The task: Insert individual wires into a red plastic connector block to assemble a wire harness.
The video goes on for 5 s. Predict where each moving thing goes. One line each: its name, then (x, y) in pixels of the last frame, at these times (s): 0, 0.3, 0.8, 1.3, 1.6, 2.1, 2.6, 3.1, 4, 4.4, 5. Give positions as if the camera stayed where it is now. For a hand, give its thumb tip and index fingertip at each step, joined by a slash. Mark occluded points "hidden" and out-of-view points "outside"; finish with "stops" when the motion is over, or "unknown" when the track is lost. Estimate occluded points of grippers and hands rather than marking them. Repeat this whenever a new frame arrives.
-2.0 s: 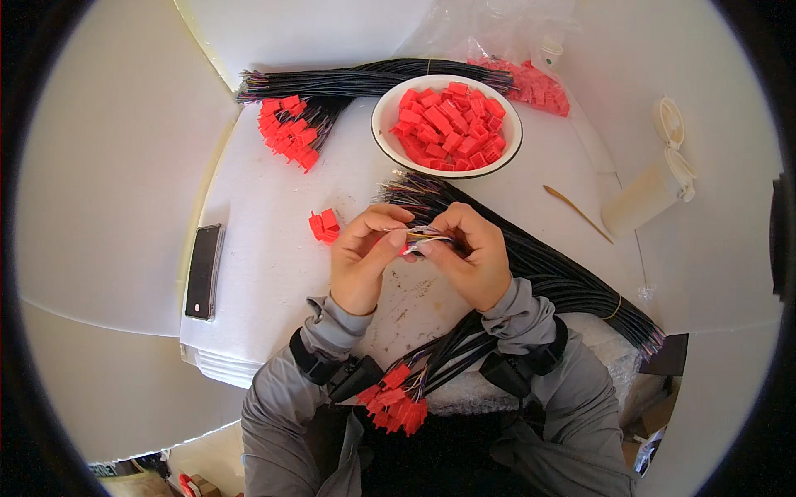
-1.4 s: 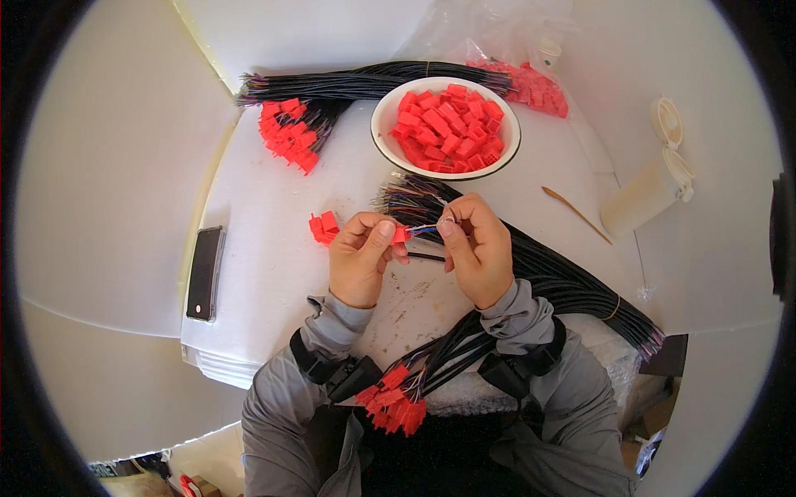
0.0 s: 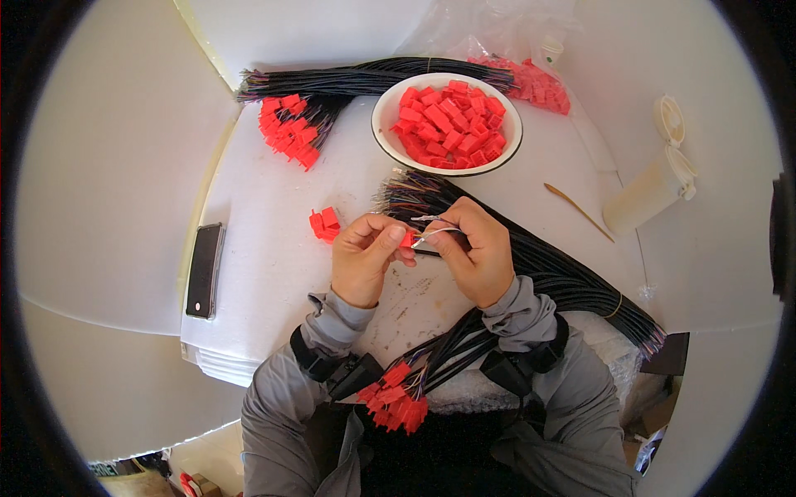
red plastic connector block: (407, 239) (409, 241) (408, 234) (382, 232) (374, 237) (374, 238) (377, 235) (397, 216) (403, 222) (404, 223) (410, 228)
black cable with colored wires: (448, 227) (449, 231) (446, 226) (435, 228) (435, 233) (439, 231) (439, 231) (451, 213) (457, 214) stops
left hand: (394, 227)/(400, 227) (396, 228)/(403, 227) (398, 229)/(405, 224) (409, 242)/(401, 217) (404, 237)/(402, 220) (401, 233)/(403, 224) (403, 236)/(406, 222) (393, 225)/(392, 198) (395, 230)/(397, 206) (400, 234)/(399, 210) (406, 238)/(404, 214)
right hand: (433, 233)/(439, 228) (434, 236)/(440, 230) (430, 234)/(436, 227) (430, 241)/(436, 218) (427, 243)/(430, 224) (432, 241)/(429, 220) (435, 239)/(439, 229) (451, 228)/(459, 223) (446, 225)/(444, 217) (441, 227)/(443, 217) (447, 227)/(450, 222)

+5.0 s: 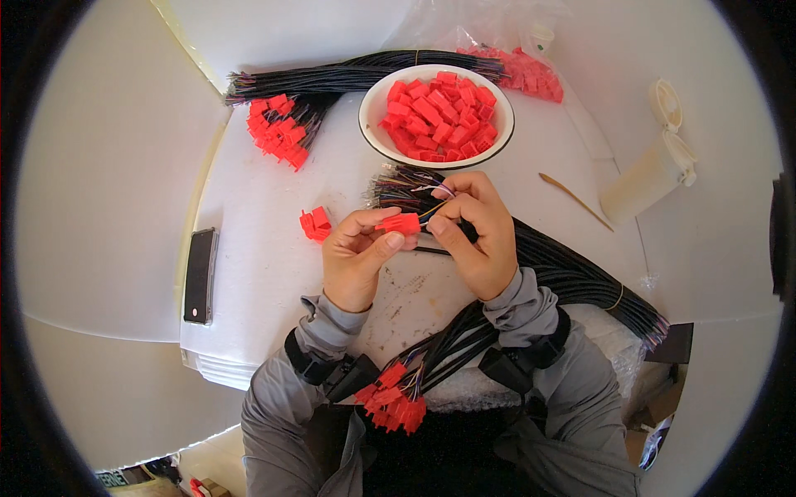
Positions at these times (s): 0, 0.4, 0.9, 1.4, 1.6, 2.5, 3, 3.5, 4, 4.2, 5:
left hand: (396, 235)/(394, 211) (396, 236)/(395, 209) (380, 224)/(388, 205) (391, 232)/(389, 204) (392, 234)/(390, 203) (400, 239)/(397, 210) (393, 233)/(388, 203) unknown
right hand: (437, 222)/(440, 217) (437, 225)/(441, 218) (439, 220)/(443, 213) (435, 225)/(437, 218) (431, 228)/(434, 220) (446, 213)/(451, 200) (448, 219)/(459, 216) unknown

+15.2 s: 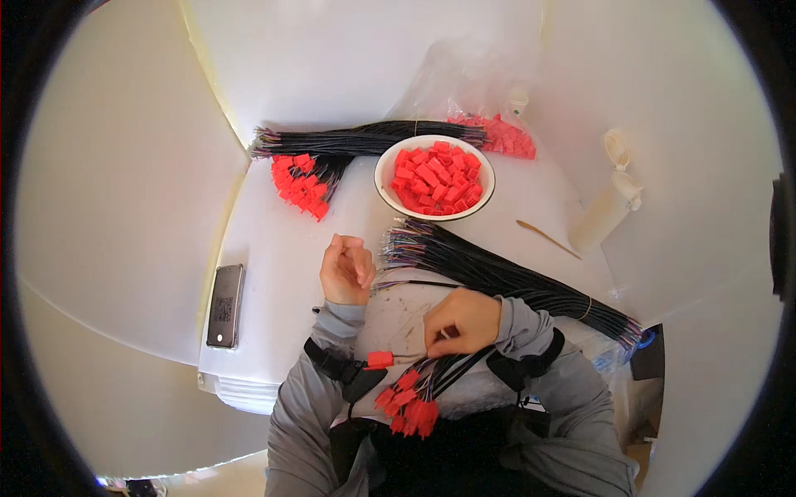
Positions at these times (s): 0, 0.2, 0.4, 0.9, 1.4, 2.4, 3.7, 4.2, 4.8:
red plastic connector block: (379, 359) (400, 395) (392, 386) stops
black cable with colored wires: (435, 352) (444, 362) (445, 360) (444, 327) stops
red plastic connector block: hidden hidden hidden hidden hidden (399, 256) (378, 267) stops
black cable with colored wires: (438, 283) (438, 283) (438, 283) (438, 283) (438, 283) (438, 283) (433, 259) (427, 265) (433, 274)
left hand: (330, 238)/(356, 242) (338, 239)/(360, 248) (353, 241)/(373, 250) (400, 263)/(414, 274) (338, 244)/(357, 250) (387, 247)/(395, 244) (365, 250)/(372, 248) (406, 263)/(407, 264) (401, 262)/(403, 265)
right hand: (435, 353)/(436, 346) (446, 376)/(444, 366) (440, 372)/(437, 362) (456, 201)/(470, 195) (435, 216)/(443, 211) (400, 261)/(410, 249) (438, 267)/(439, 260) (419, 271)/(418, 271) (424, 264)/(421, 265)

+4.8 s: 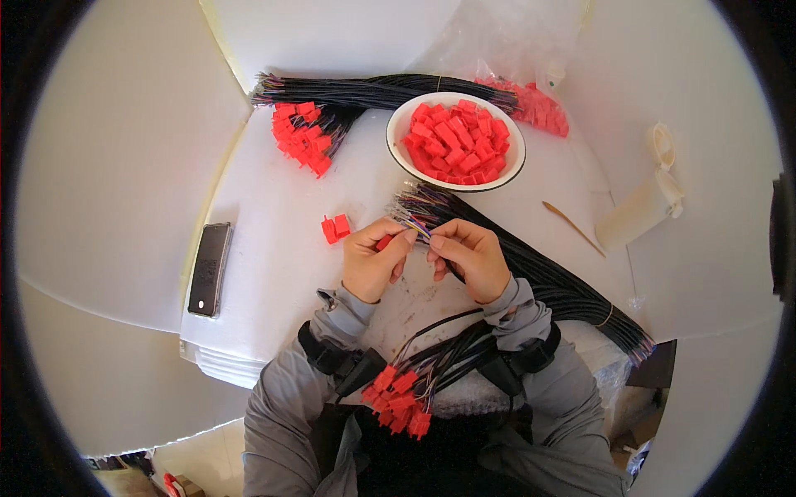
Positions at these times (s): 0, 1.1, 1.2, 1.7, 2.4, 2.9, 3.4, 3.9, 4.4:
right hand: (436, 240)/(431, 240) (436, 238)/(420, 255) (436, 237)/(421, 255) (434, 244)/(424, 246) (447, 233)/(431, 236) (444, 238)/(429, 241) (444, 236)/(428, 243) (441, 240)/(427, 258) (438, 242)/(432, 248)

